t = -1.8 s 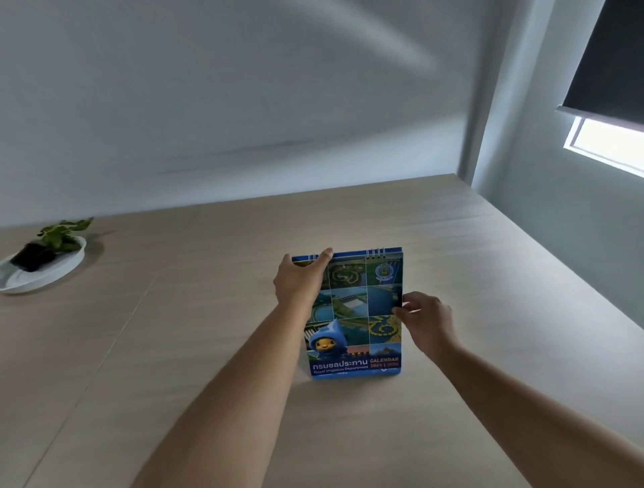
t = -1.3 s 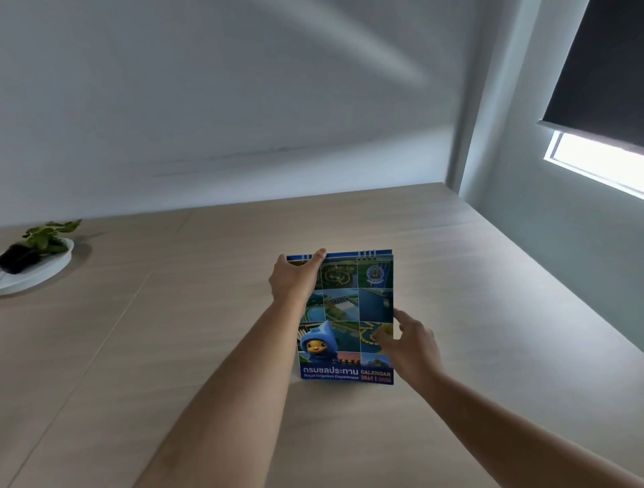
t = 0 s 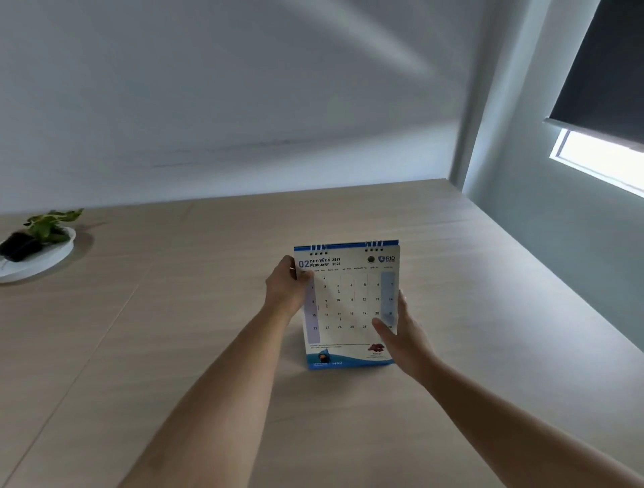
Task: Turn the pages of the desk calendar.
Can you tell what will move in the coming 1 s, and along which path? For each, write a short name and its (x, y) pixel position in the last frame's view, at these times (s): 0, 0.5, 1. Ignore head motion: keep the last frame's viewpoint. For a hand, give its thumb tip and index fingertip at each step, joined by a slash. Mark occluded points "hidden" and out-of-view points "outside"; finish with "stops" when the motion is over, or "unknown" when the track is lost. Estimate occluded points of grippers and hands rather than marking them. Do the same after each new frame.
blue spiral-bound desk calendar: (349, 305) (350, 313) (361, 322)
left hand: (303, 269)/(305, 269) (304, 269)/(303, 272) (305, 254)/(313, 265)
right hand: (375, 318)/(394, 283) (379, 319)/(387, 307) (405, 290)/(396, 303)

